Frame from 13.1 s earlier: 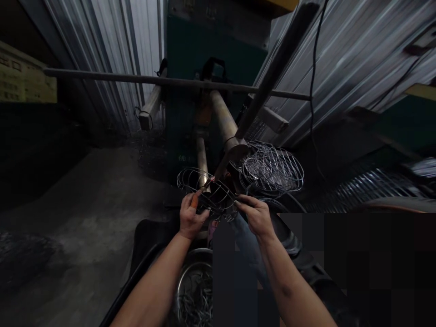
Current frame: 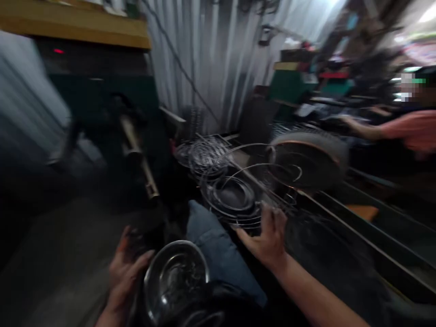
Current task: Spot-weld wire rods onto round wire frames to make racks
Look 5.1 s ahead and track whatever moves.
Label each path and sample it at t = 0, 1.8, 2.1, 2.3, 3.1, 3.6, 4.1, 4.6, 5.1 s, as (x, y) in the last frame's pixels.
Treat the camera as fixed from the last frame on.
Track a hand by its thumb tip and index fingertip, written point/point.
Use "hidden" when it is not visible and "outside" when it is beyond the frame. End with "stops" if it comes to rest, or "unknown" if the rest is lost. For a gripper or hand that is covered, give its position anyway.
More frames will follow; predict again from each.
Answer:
round wire rack with parallel bars: (262, 184) (147, 205) (140, 201) (132, 198) (132, 198) (131, 198) (129, 197) (129, 193) (128, 190)
small bent wire piece: hidden hidden hidden hidden hidden (153, 205) (152, 204) (149, 202) (146, 199)
left hand: (147, 250)/(123, 229) (122, 230)/(115, 226) (118, 224)/(109, 221) (117, 223)/(109, 219) (115, 217)/(99, 213) (112, 215)/(95, 208) (108, 213)/(94, 206) (107, 207)/(98, 200) (105, 202)/(97, 194)

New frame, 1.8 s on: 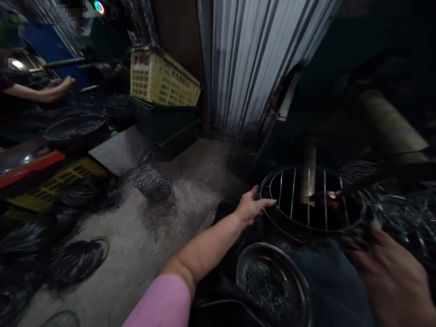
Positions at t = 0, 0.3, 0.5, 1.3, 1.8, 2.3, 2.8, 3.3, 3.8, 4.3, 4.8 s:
round wire rack with parallel bars: (313, 202) (312, 193) (304, 181) (303, 181) (309, 183) (305, 179) (307, 175) (310, 172) (310, 173) (315, 176) (307, 177)
small bent wire piece: hidden hidden hidden hidden (331, 212) (325, 208) (325, 204) (327, 198) (329, 198) (331, 199) hidden
left hand: (277, 200)/(260, 185) (277, 192)/(259, 178) (277, 191)/(264, 178) (282, 185)/(264, 168) (284, 183)/(266, 163) (281, 178)/(266, 161) (282, 172)/(270, 157) (283, 166)/(272, 152) (284, 165)/(275, 152) (282, 165)/(277, 157) (281, 166)/(274, 158)

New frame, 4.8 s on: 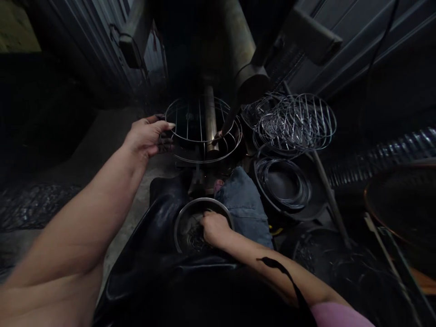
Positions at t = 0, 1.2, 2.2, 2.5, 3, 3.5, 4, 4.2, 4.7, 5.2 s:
round wire rack with parallel bars: (203, 130) (199, 124) (207, 120) (209, 122) (209, 122) (207, 122) (198, 130) (195, 130) (203, 131) (200, 127)
small bent wire piece: hidden (215, 151) (217, 140) (216, 149) (217, 149) (217, 149) hidden hidden hidden hidden
left hand: (174, 127)/(167, 119) (177, 127)/(162, 114) (182, 119)/(173, 109) (183, 119)/(175, 110) (183, 120)/(176, 110) (179, 105)/(171, 103) (170, 130)/(160, 125) (169, 136)/(156, 132) (179, 140)/(165, 138) (177, 137)/(164, 134)
right hand: (206, 230)/(203, 229) (217, 150)/(214, 149) (220, 138)/(217, 141) (219, 149)/(216, 148) (219, 151)/(216, 151) (219, 151)/(218, 149) (202, 228)/(196, 222) (199, 234)/(197, 233) (215, 226)/(205, 223) (263, 203)/(259, 208)

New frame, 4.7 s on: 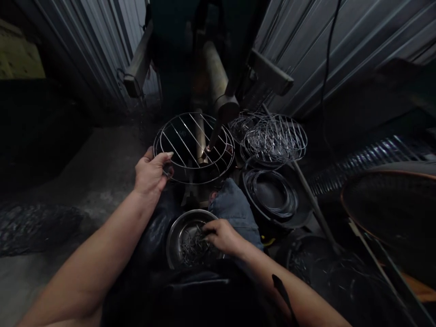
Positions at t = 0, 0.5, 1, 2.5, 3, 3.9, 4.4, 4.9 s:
round wire rack with parallel bars: (193, 147) (191, 144) (191, 143) (193, 138) (194, 140) (194, 142) (193, 141) (196, 138)
left hand: (173, 154)/(160, 153) (171, 153)/(159, 150) (175, 151)/(162, 149) (177, 139)/(164, 140) (176, 140)/(163, 139) (173, 139)/(161, 138) (174, 144)/(163, 143) (180, 144)/(169, 140)
right hand: (208, 237)/(198, 234) (252, 212)/(249, 217) (206, 169)/(202, 168) (209, 159)/(207, 160) (212, 166)/(210, 163) (202, 244)/(196, 249) (214, 170)/(211, 169) (209, 162)/(207, 163)

